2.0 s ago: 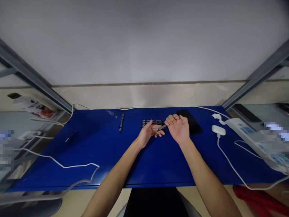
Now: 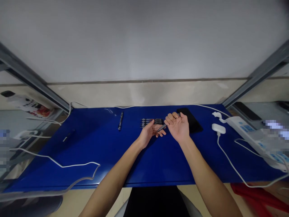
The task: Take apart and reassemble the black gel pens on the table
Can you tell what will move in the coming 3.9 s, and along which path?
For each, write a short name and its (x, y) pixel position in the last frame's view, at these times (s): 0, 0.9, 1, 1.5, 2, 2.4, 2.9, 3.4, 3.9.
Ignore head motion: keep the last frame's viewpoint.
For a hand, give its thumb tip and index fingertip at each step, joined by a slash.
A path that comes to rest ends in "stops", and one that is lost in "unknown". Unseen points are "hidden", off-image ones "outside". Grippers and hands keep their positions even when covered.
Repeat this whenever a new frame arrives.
black gel pen: (168, 123) (168, 123) (168, 123) (159, 117) (147, 117) (142, 115) (125, 118) stops
left hand: (154, 120)/(166, 129) (154, 120)/(166, 128) (154, 120)/(166, 129) (150, 117)/(153, 118) (148, 116)/(151, 116) (142, 113)/(144, 113) (125, 118)/(124, 118) (123, 119)/(120, 117) (123, 118)/(117, 114)
right hand: (179, 111)/(180, 119) (180, 112)/(180, 120) (182, 111)/(180, 120) (172, 113)/(165, 114) (152, 126)/(152, 135) (156, 122)/(155, 131) (158, 121)/(157, 130) (159, 121)/(158, 129) (161, 119)/(161, 126)

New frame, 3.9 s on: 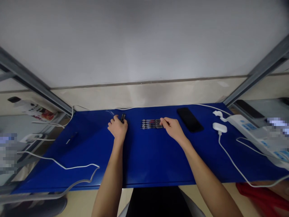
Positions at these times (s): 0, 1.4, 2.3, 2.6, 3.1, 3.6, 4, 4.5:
black gel pen: (153, 128) (153, 130) (154, 124) (155, 124) (156, 123) (157, 124) (157, 123) (167, 116)
left hand: (124, 120)/(118, 116) (155, 132)/(155, 129) (154, 125)/(154, 123) (154, 126)/(155, 124) (153, 124)/(154, 123) (153, 124)/(154, 124) (154, 124)/(152, 124) (147, 119)/(146, 123)
right hand: (161, 120)/(160, 127) (159, 131)/(158, 129) (157, 125)/(154, 125) (156, 126)/(152, 125) (159, 123)/(158, 126) (158, 124)/(157, 114) (159, 122)/(157, 115) (171, 116)/(169, 116)

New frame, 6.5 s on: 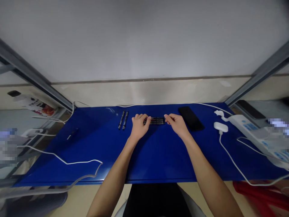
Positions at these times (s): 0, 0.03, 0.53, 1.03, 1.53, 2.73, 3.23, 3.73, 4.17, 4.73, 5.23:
black gel pen: (166, 121) (166, 121) hidden hidden hidden hidden hidden hidden hidden (168, 115) (158, 119)
left hand: (150, 117)/(149, 122) (150, 117)/(149, 122) (150, 117)/(149, 122) (149, 116)/(148, 122) (149, 116)/(148, 123) (149, 116)/(148, 123) (148, 116)/(147, 122) (155, 121)/(154, 122) (151, 118)/(150, 120) (150, 117)/(149, 120) (157, 122)/(157, 120)
right hand: (165, 115)/(166, 122) (165, 116)/(166, 121) (164, 117)/(164, 118) (164, 117)/(164, 118) (165, 115)/(165, 120) (165, 116)/(165, 121) (164, 117)/(163, 119) (161, 120)/(160, 122) (169, 118)/(173, 117) (168, 115)/(167, 113) (160, 119)/(159, 122)

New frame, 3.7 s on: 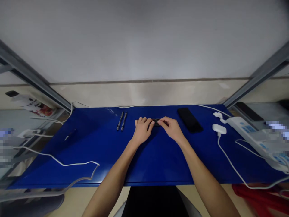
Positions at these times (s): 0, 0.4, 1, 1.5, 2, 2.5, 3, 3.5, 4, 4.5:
black gel pen: hidden hidden (167, 116) (156, 121) (158, 122) (157, 122) (157, 122) (157, 121) (150, 119) (162, 121)
left hand: (154, 122)/(153, 124) (150, 120)/(149, 121) (149, 119)/(148, 121) (156, 124)/(155, 122) (155, 123)/(157, 122) (154, 122)/(156, 122) (157, 126)/(159, 122) (157, 125)/(158, 124) (153, 118)/(154, 119) (156, 121)/(157, 128)
right hand: (159, 121)/(158, 124) (168, 120)/(172, 119) (167, 117)/(165, 115) (159, 121)/(158, 124) (158, 121)/(160, 126) (158, 123)/(158, 124) (159, 120)/(161, 129) (160, 120)/(164, 129) (157, 123)/(154, 122) (173, 112)/(166, 116)

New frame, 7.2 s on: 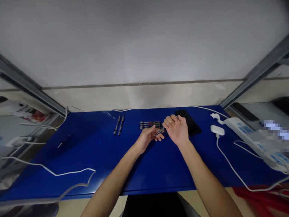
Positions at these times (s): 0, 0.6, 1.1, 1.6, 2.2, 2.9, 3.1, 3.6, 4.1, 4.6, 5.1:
black gel pen: (166, 127) (165, 127) (165, 127) (165, 127) (165, 126) (165, 127) (165, 127) (165, 127) (165, 127) (164, 126) (145, 120)
left hand: (155, 125)/(164, 132) (156, 125)/(164, 132) (156, 125)/(164, 132) (156, 126)/(164, 132) (156, 125)/(164, 132) (154, 125)/(165, 132) (154, 125)/(164, 132) (154, 125)/(164, 132) (156, 126)/(163, 134) (158, 129)/(162, 135) (136, 115)/(139, 116)
right hand: (178, 113)/(177, 122) (176, 115)/(177, 122) (176, 114)/(177, 122) (176, 114)/(177, 123) (176, 114)/(177, 122) (177, 114)/(178, 123) (177, 114)/(178, 123) (177, 115)/(178, 123) (177, 115)/(178, 123) (183, 112)/(176, 122) (158, 122)/(155, 129)

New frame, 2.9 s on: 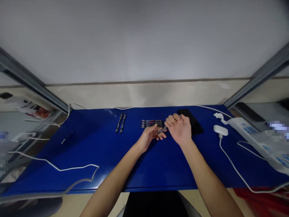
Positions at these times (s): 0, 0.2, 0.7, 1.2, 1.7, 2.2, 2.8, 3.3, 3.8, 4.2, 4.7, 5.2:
black gel pen: (168, 126) (168, 126) (168, 126) (168, 126) (167, 125) (148, 119) (133, 117) (128, 121) (127, 122) stops
left hand: (157, 123)/(167, 130) (157, 124)/(167, 131) (157, 123)/(167, 131) (159, 125)/(166, 133) (161, 128)/(164, 134) (138, 114)/(142, 114) (137, 116)/(137, 114) (129, 120)/(127, 117) (127, 120)/(123, 116) (134, 117)/(132, 114) (155, 131)/(155, 129) (155, 127)/(156, 125)
right hand: (180, 113)/(181, 122) (180, 113)/(181, 122) (180, 114)/(181, 122) (181, 114)/(181, 122) (186, 111)/(180, 121) (160, 121)/(157, 128) (157, 122)/(155, 133) (162, 120)/(162, 129) (159, 125)/(159, 127) (158, 129)/(158, 129) (159, 129)/(158, 130) (158, 128)/(154, 127)

